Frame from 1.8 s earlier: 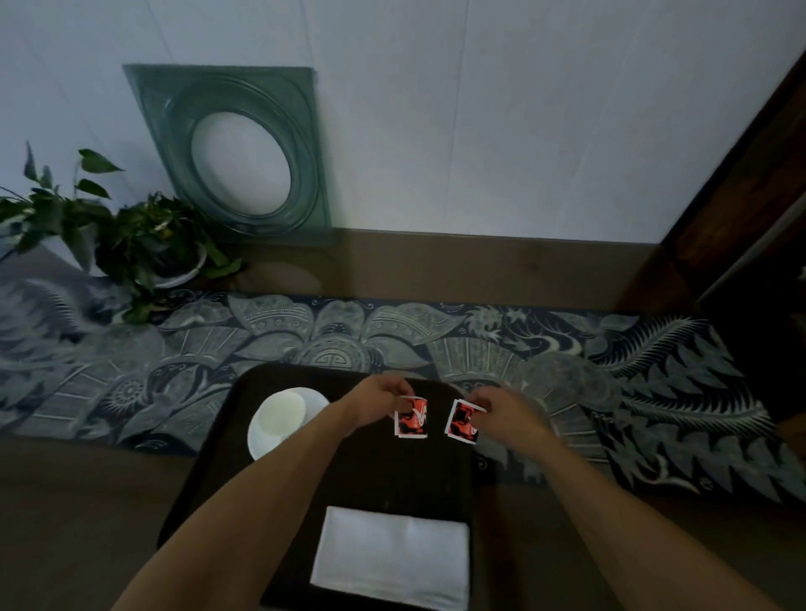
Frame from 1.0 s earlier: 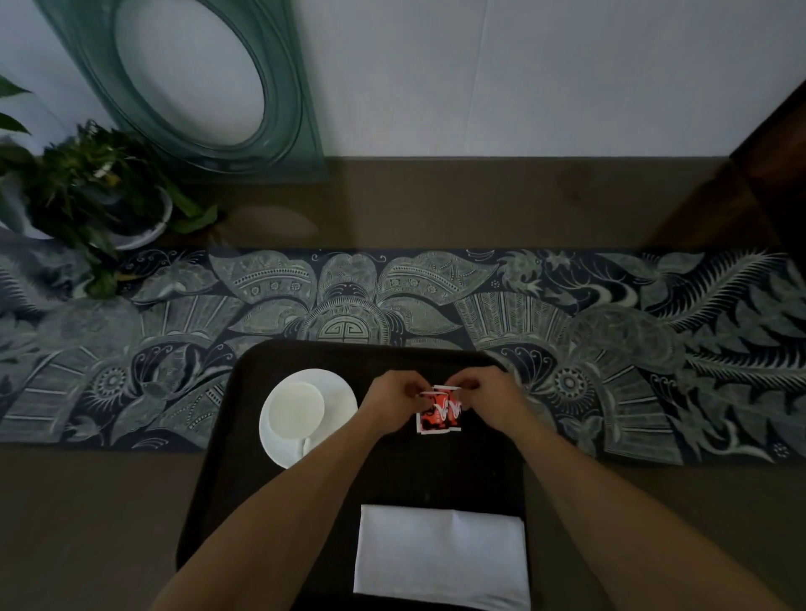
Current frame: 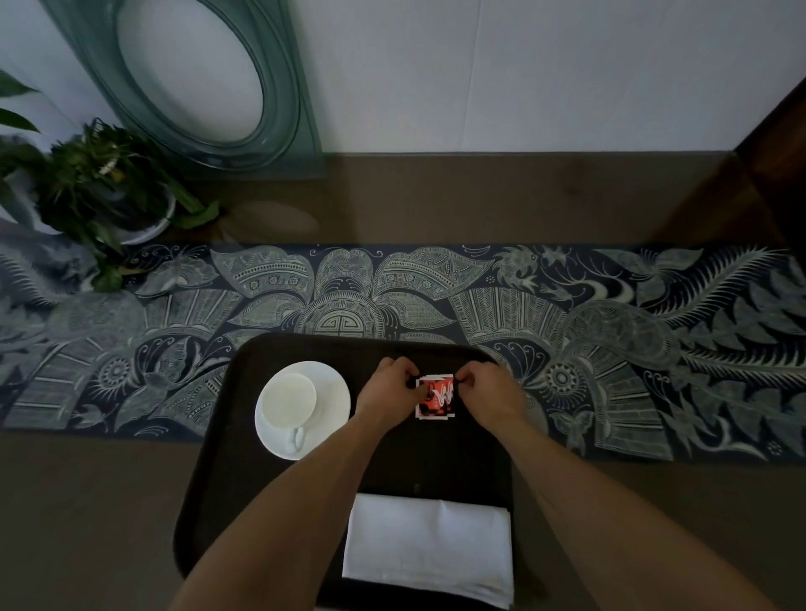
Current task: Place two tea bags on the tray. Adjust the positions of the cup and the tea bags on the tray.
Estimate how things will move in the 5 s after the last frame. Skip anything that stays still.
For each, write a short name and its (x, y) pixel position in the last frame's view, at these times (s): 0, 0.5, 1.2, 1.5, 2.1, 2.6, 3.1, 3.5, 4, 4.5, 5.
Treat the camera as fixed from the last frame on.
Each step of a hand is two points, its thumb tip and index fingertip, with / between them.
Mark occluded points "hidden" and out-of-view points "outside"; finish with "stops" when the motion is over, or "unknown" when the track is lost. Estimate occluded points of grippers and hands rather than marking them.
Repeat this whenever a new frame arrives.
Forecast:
left hand: (425, 385)/(416, 368) (408, 455)/(405, 430) (231, 484)/(243, 453) (228, 439)/(243, 413) (259, 419)/(281, 367) (269, 440)/(262, 396) (262, 414)/(288, 355) (267, 437)/(263, 376) (266, 433)/(271, 358) stops
right hand: (463, 379)/(457, 373) (438, 428)/(441, 418) (335, 471)/(349, 440) (309, 469)/(343, 425) (304, 452)/(350, 404) (332, 429)/(342, 365) (304, 446)/(352, 387) (329, 428)/(338, 358) (320, 431)/(342, 368) (317, 431)/(334, 386) (313, 434)/(337, 377)

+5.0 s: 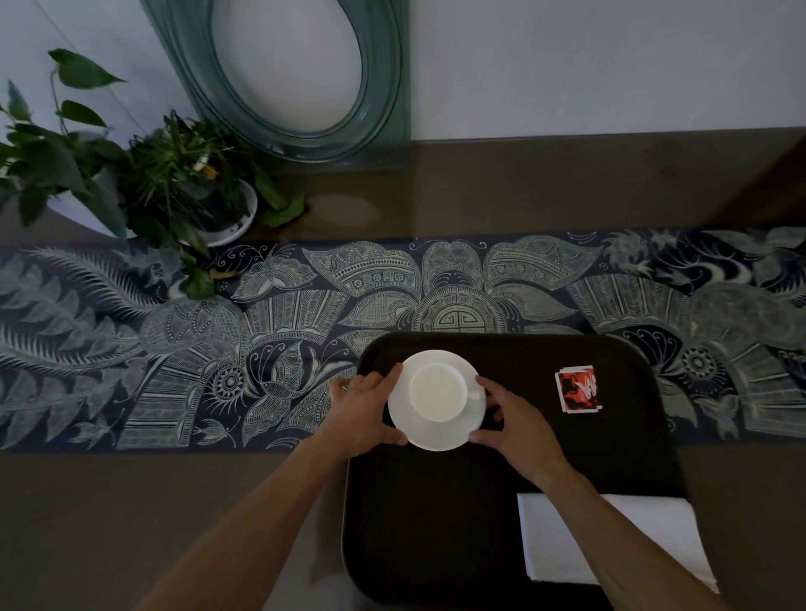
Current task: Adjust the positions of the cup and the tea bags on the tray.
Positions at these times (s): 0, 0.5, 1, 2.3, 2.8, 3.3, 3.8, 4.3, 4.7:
folded white napkin: (613, 538) (613, 538) (613, 538) (611, 543) (527, 524) (501, 513) stops
left hand: (406, 439)/(395, 360) (405, 437)/(395, 361) (407, 455)/(390, 434) (524, 514)/(521, 497) (444, 496)/(439, 480) (419, 488)/(416, 479) (432, 559)/(434, 531) (419, 565)/(426, 551) (417, 558)/(423, 549)
right hand: (467, 437)/(478, 375) (467, 437)/(483, 373) (510, 480)/(520, 447) (674, 518)/(655, 486) (591, 496)/(584, 481) (562, 487)/(559, 459) (556, 550)/(541, 521) (569, 558)/(545, 525) (573, 577)/(557, 547)

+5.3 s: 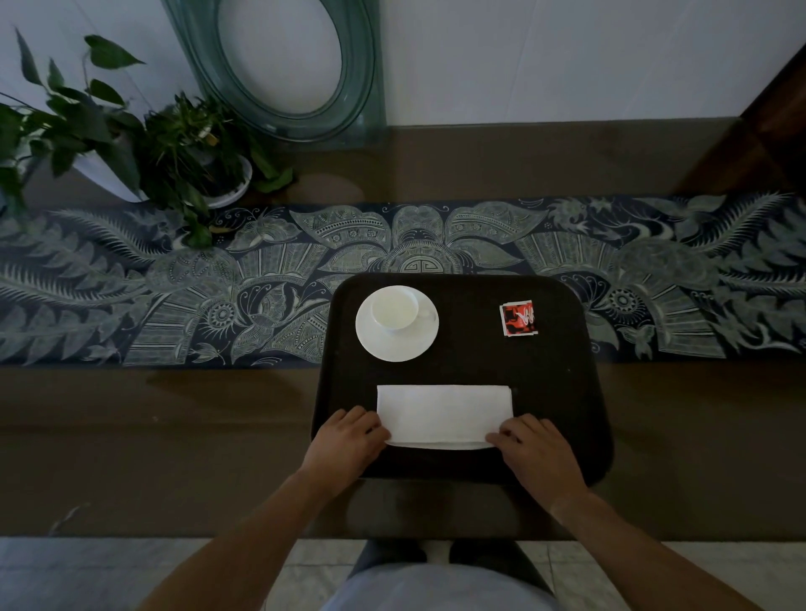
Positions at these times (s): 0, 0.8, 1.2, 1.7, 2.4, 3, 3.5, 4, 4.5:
left hand: (382, 446)/(382, 443) (384, 451)/(384, 448) (396, 450)/(391, 443) (441, 416)/(434, 384) (442, 413)/(436, 377) (411, 421)/(404, 382) (398, 417)/(392, 384) (382, 397)/(380, 392) (383, 390)/(380, 386)
right hand: (511, 480)/(496, 452) (513, 482)/(499, 456) (498, 456)/(493, 443) (445, 426)/(453, 389) (452, 421)/(453, 386) (480, 421)/(488, 382) (490, 416)/(493, 382) (510, 402)/(509, 391) (513, 398)/(513, 388)

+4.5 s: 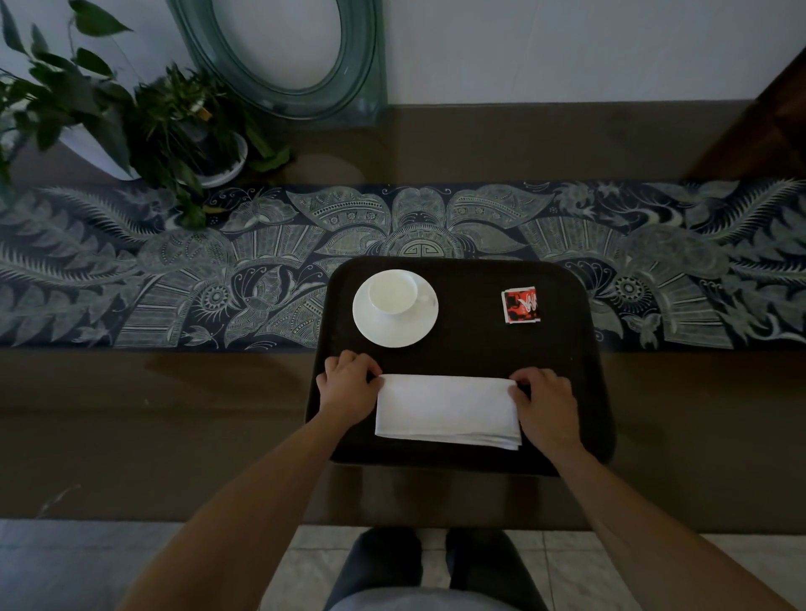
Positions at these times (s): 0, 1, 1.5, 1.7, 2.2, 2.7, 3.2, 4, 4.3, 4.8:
red and black tea bag packet: (520, 306) (520, 306) (520, 306) (520, 306) (520, 305) (523, 304) (524, 305) (496, 305) stops
red and black tea bag packet: (521, 304) (521, 304) (521, 304) (521, 304) (523, 303) (525, 302) (526, 303) (499, 303) stops
left hand: (380, 376)/(377, 372) (428, 384)/(424, 372) (502, 326)/(496, 293) (510, 327)/(508, 276) (515, 324)/(511, 284) (521, 321)/(513, 283) (522, 320)/(515, 284) (495, 320)/(488, 284) stops
right hand: (513, 386)/(513, 376) (534, 381)/(539, 368) (555, 325)/(559, 300) (544, 320)/(545, 275) (538, 319)/(534, 278) (535, 323)/(531, 277) (536, 315)/(532, 283) (506, 321)/(502, 276) (505, 320)/(501, 279) (509, 322)/(503, 286)

